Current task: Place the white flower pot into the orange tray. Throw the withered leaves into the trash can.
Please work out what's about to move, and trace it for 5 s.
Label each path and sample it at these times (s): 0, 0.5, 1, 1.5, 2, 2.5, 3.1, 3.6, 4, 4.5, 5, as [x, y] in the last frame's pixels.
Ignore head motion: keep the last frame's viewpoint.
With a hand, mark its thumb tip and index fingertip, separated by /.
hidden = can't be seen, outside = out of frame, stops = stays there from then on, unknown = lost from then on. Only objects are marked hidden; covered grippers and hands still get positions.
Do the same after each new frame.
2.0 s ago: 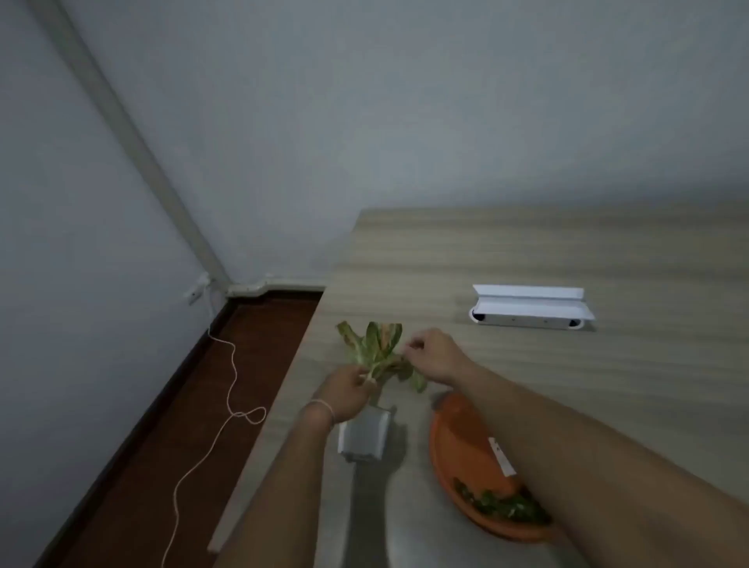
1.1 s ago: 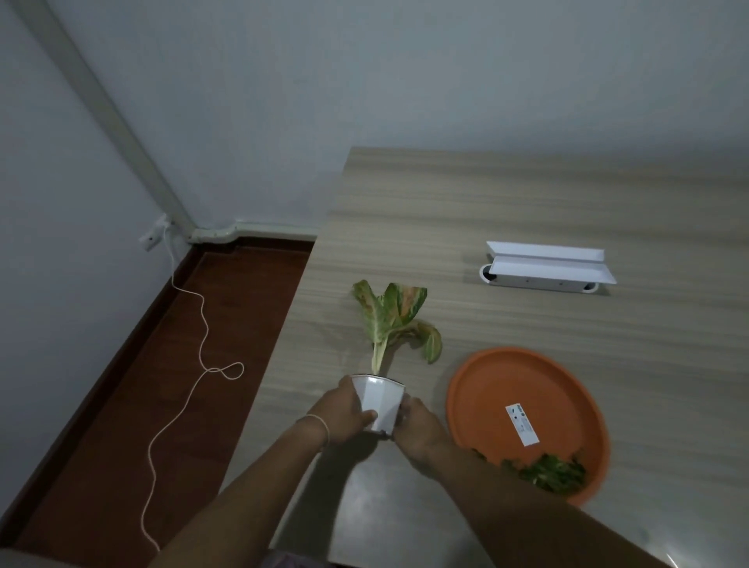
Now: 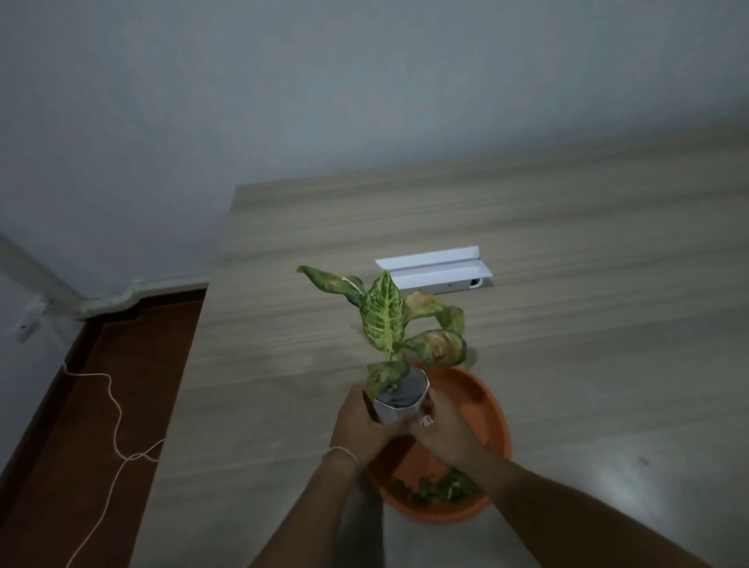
white flower pot with leafy plant: [399, 396] [420, 394] stops
bunch of withered leaf scraps: [439, 488] [439, 488] [439, 488] [423, 485] [418, 475] [404, 464] [464, 445] stops
right hand: [400, 416]/[405, 381] [434, 424]/[443, 402] [436, 438]/[462, 415] [422, 488]/[422, 473] [418, 470]/[418, 462] [416, 455]/[416, 460] outside outside outside outside outside

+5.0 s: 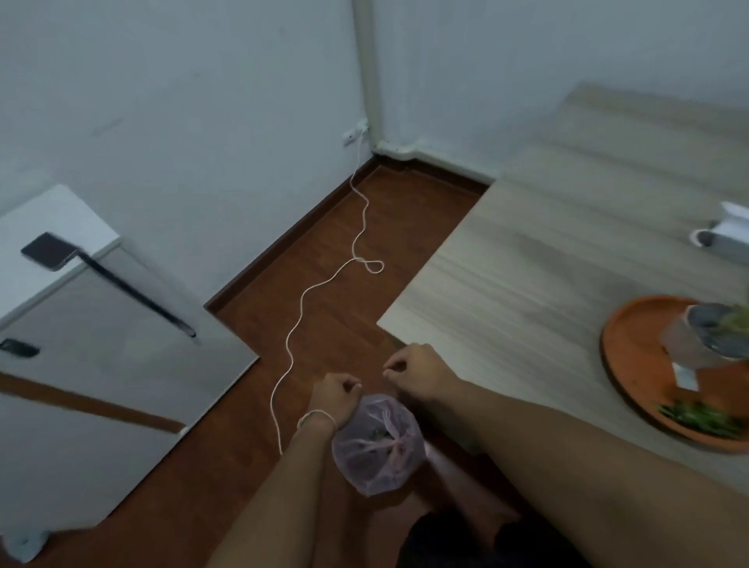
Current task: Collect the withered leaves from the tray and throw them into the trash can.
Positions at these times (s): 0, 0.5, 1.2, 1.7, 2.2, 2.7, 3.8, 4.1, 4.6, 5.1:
bunch of withered leaf scraps: [705, 418] [705, 418] [634, 415] [635, 418] [635, 395] [619, 387] [353, 385] [354, 389] [709, 422] [709, 422]
left hand: [359, 387]/[362, 385] [614, 377]/[612, 367] [706, 416]/[692, 415] [691, 408]/[682, 414] [695, 386]/[692, 396] [662, 376]/[658, 378] [332, 398]/[332, 394] [330, 394]/[333, 393] [340, 394]/[341, 393] [506, 362]/[495, 346]
right hand: [386, 371]/[385, 372] [679, 383]/[678, 396] [704, 427]/[702, 414] [703, 427]/[697, 421] [726, 411]/[710, 405] [716, 387]/[694, 381] [356, 381]/[347, 385] [351, 381]/[347, 384] [355, 387]/[356, 388] [572, 359]/[576, 358]

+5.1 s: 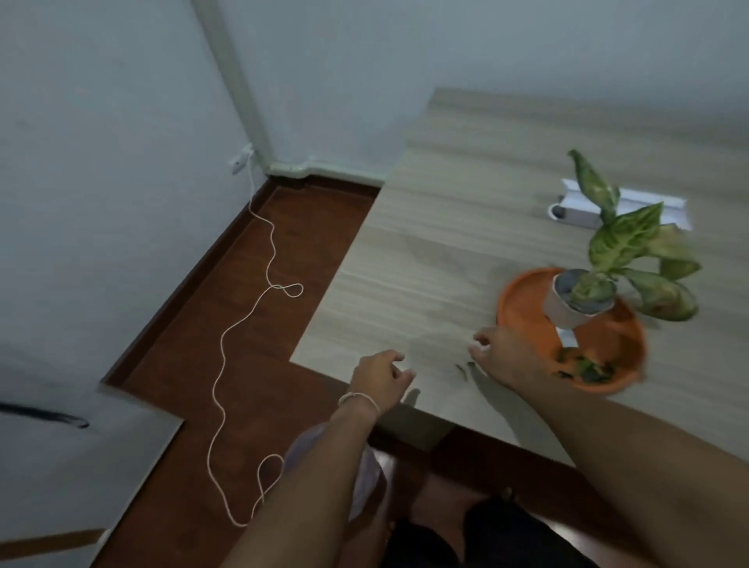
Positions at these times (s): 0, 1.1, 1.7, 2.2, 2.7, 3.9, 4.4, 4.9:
bunch of withered leaf scraps: [589, 370] [589, 370] [555, 376] [541, 381] [535, 373] [292, 423] [327, 468] [327, 468]
left hand: [414, 371]/[404, 357] [480, 353]/[474, 360] [560, 358]/[552, 359] [577, 366]/[563, 364] [565, 342]/[557, 348] [242, 448]/[243, 445] [240, 450]/[245, 452] [248, 452]/[254, 455]
right hand: [472, 349]/[477, 346] [514, 353]/[514, 361] [595, 359]/[582, 348] unknown

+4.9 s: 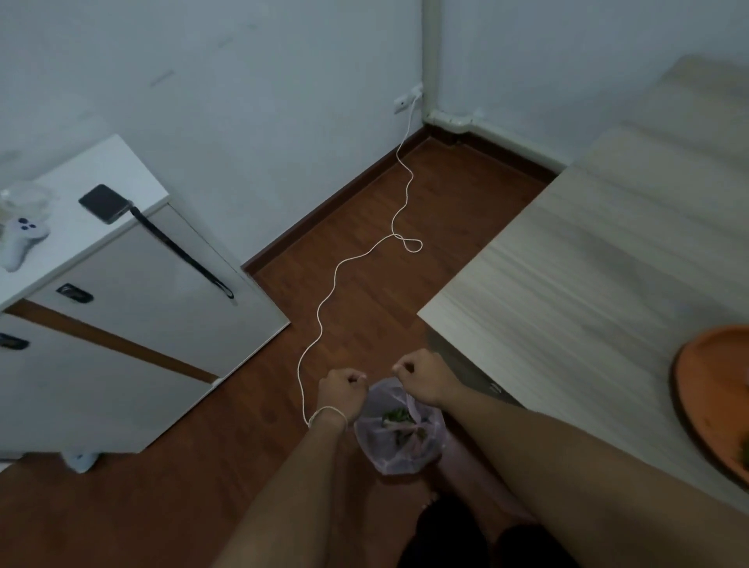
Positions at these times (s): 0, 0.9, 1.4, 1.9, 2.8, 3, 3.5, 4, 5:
left hand: [365, 379]/[368, 384] outside outside outside [616, 378]/[622, 375] [484, 372]/[485, 366] [356, 395]/[356, 388] [359, 378]/[362, 382] [593, 359]/[586, 343]
right hand: [398, 365]/[409, 385] outside outside outside [703, 401]/[694, 401] [582, 369]/[572, 367] [398, 374]/[391, 376] [385, 370]/[386, 370] [630, 361]/[627, 370]

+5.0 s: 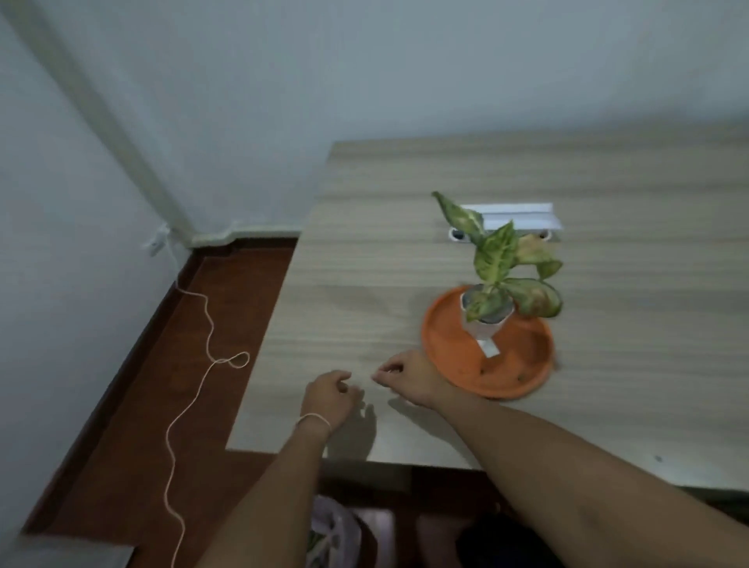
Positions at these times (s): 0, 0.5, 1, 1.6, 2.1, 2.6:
left hand: [357, 391]/[351, 380] [495, 364]/[482, 352] [502, 363]/[493, 364] [412, 379]/[415, 383] [227, 552]/[233, 550] outside
right hand: [374, 377]/[380, 383] [527, 361]/[532, 348] [505, 359]/[494, 344] [480, 364]/[477, 361] [283, 481]/[285, 481] [243, 531]/[244, 536]

